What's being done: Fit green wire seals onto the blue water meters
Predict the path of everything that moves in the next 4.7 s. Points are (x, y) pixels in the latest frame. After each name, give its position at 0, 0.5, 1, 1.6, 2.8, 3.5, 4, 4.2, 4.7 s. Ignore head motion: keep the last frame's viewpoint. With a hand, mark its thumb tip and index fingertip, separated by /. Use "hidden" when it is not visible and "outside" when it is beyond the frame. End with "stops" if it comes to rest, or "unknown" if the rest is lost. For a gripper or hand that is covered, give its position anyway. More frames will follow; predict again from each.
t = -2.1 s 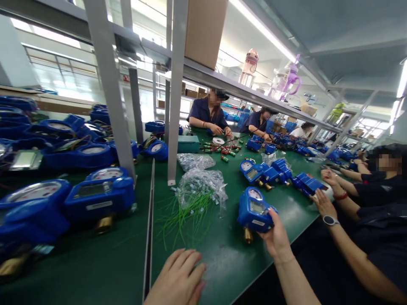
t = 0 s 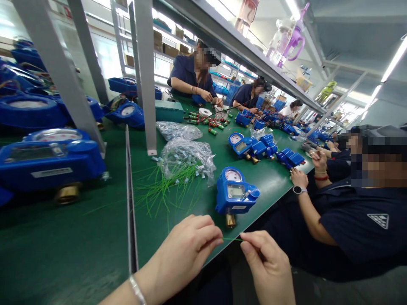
blue water meter: (235, 194) (246, 198) (245, 192) stops
green wire seal: (233, 239) (263, 233) (263, 212) (245, 207) (259, 228) (252, 229) (250, 228) (249, 229) (246, 227)
left hand: (219, 239)/(220, 247) (249, 203)/(253, 191) (229, 187)/(231, 187) (234, 208)/(239, 207) (244, 214)/(239, 227) (246, 225)/(243, 231) (245, 226)/(244, 233) (246, 227)/(243, 233) (245, 220)/(248, 220)
right hand: (247, 246)/(241, 238) (275, 225)/(272, 222) (274, 218)/(271, 213) (254, 206)/(253, 205) (268, 226)/(266, 219) (258, 231)/(259, 224) (253, 232)/(256, 224) (248, 236)/(255, 224) (244, 233)/(258, 220)

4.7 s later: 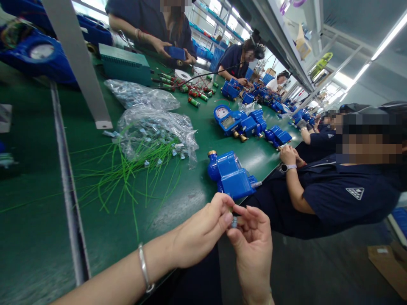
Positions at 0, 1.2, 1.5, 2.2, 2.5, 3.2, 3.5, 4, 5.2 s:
green wire seal: (234, 222) (231, 218) (232, 217) (230, 219) (228, 221) (227, 220) (224, 222) (222, 217) (226, 202)
left hand: (232, 215)/(236, 213) (232, 211)/(231, 217) (233, 210)/(233, 216) (232, 210)/(234, 218) (232, 208)/(216, 226) (227, 210)/(219, 226) (226, 209)/(219, 226) (223, 205)/(217, 222) (226, 195)/(219, 210)
right hand: (231, 231)/(248, 211) (230, 218)/(226, 233) (229, 226)/(225, 223) (229, 218)/(226, 232) (231, 229)/(224, 237) (228, 225)/(222, 223) (229, 219)/(221, 237) (228, 216)/(215, 228) (225, 210)/(221, 216)

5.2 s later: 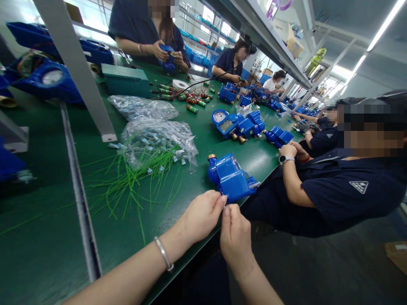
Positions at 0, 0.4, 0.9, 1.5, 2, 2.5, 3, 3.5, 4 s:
blue water meter: (231, 179) (231, 179) (231, 179) (231, 179) (232, 182) (215, 179) (215, 179) (216, 178) (198, 173)
green wire seal: hidden hidden hidden hidden hidden hidden (183, 182) (239, 233) (219, 224)
left hand: (225, 197)/(220, 212) (226, 194)/(217, 211) (228, 193)/(220, 208) (230, 191)/(221, 203) (169, 202)/(167, 203) (176, 180)/(170, 181) (126, 197)/(122, 202) (203, 255)/(204, 263) (195, 236)/(195, 244)
right hand: (225, 211)/(222, 217) (224, 213)/(223, 207) (228, 204)/(220, 212) (228, 209)/(223, 217) (243, 197)/(249, 181) (205, 190)/(238, 183) (222, 205)/(237, 189) (221, 198)/(234, 184) (250, 206)/(243, 195)

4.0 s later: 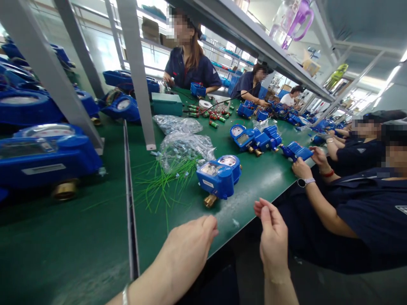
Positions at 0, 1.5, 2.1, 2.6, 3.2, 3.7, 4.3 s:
green wire seal: (235, 224) (224, 199) (221, 197) (222, 204) (238, 221) (236, 225) (228, 229)
left hand: (214, 230)/(213, 238) (215, 216)/(219, 219) (215, 212)/(220, 212) (222, 207)/(228, 211) (218, 263)/(221, 268) (221, 228)/(225, 232) (222, 225)/(223, 232)
right hand: (264, 211)/(258, 200) (234, 202)/(234, 203) (227, 198)/(227, 202) (224, 202)/(222, 202) (241, 219)/(245, 209) (243, 224)/(238, 218) (228, 238)/(233, 223)

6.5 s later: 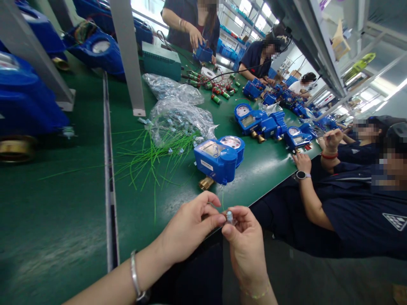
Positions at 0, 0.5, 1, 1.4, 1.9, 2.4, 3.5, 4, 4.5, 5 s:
green wire seal: (229, 217) (227, 216) (225, 217) (221, 211) (220, 209) (220, 211) (217, 214) (217, 211) (217, 206) (216, 212)
left hand: (224, 216)/(220, 209) (223, 216)/(224, 225) (227, 216)/(226, 203) (220, 207)/(226, 208) (218, 205)/(224, 209) (219, 206)/(225, 213) (218, 204)/(210, 223) (219, 199)/(215, 218) (219, 195)/(215, 213) (211, 203)/(207, 224)
right hand: (221, 230)/(230, 213) (220, 230)/(231, 211) (214, 231)/(234, 197) (223, 220)/(220, 213) (219, 219)/(216, 213) (220, 217)/(215, 219) (217, 220)/(213, 218) (216, 218)/(212, 212) (217, 212)/(215, 213) (212, 223)/(212, 219)

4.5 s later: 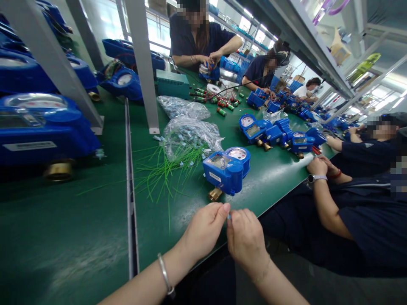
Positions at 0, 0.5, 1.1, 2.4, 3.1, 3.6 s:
green wire seal: (228, 216) (227, 221) (227, 209) (230, 200) (231, 198) (224, 203)
left hand: (229, 205)/(227, 222) (223, 212)/(220, 234) (229, 199)/(223, 217) (234, 194)/(230, 209) (235, 194)/(230, 204) (226, 206)/(228, 230)
right hand: (228, 221)/(227, 222) (224, 233)/(224, 228) (228, 216)/(227, 223) (236, 197)/(232, 210) (233, 197)/(234, 207) (237, 171)/(254, 165)

